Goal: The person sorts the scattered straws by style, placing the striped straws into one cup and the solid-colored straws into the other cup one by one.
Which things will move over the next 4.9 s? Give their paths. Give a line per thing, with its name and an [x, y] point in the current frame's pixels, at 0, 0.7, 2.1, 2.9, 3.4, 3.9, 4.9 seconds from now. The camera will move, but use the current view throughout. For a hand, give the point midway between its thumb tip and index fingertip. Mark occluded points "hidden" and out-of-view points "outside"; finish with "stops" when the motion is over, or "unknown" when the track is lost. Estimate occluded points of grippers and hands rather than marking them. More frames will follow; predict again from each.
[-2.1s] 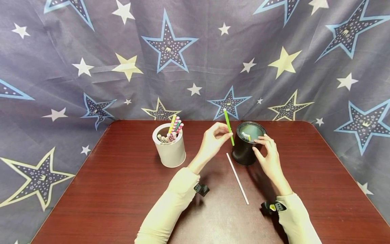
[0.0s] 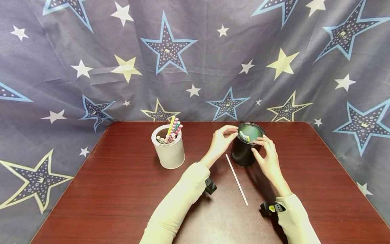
pale pink straw: [236, 180] [236, 180] [236, 180] [236, 179] [234, 180] [234, 179] [233, 172]
left hand: [233, 131] [230, 147] [233, 174] [232, 178] [229, 180] [230, 180] [229, 173]

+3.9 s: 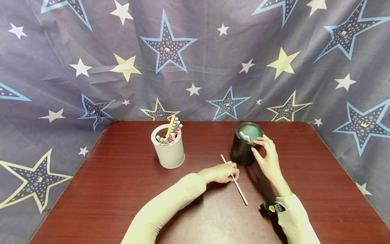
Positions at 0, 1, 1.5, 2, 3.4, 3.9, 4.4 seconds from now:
pale pink straw: [234, 179] [233, 172] [233, 166] [229, 156] [229, 117] [235, 119] [239, 132]
left hand: [229, 180] [229, 172] [229, 166] [227, 155] [225, 118] [232, 119] [234, 127]

